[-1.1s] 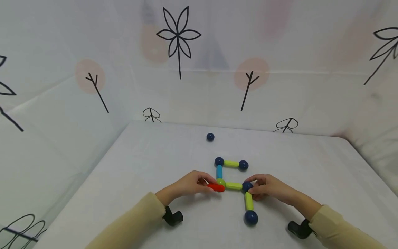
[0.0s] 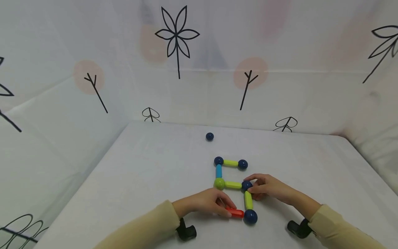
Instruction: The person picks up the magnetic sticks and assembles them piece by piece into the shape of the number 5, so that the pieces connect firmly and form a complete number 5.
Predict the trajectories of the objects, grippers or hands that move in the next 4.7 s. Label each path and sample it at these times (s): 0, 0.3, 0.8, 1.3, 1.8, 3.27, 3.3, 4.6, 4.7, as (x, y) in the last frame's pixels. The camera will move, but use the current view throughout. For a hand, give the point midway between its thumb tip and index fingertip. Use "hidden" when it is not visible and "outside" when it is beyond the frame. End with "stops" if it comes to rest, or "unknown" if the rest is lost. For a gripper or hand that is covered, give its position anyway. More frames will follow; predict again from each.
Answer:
dark blue magnetic ball: (210, 137) (210, 137) (210, 137) (210, 137) (210, 137) (210, 137) (210, 137) (206, 143) (206, 145)
left hand: (238, 213) (239, 213) (239, 213) (222, 190) (209, 165) (213, 137) (213, 137) (211, 141) (211, 143)
right hand: (252, 187) (253, 184) (257, 193) (259, 204) (259, 211) (256, 215) stops

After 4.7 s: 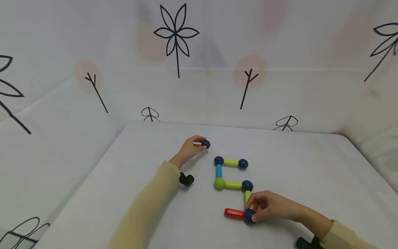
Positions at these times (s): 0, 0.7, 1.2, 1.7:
dark blue magnetic ball: (206, 145) (209, 164) (211, 186) (217, 205)
left hand: (211, 143) (214, 165) (217, 186) (223, 205)

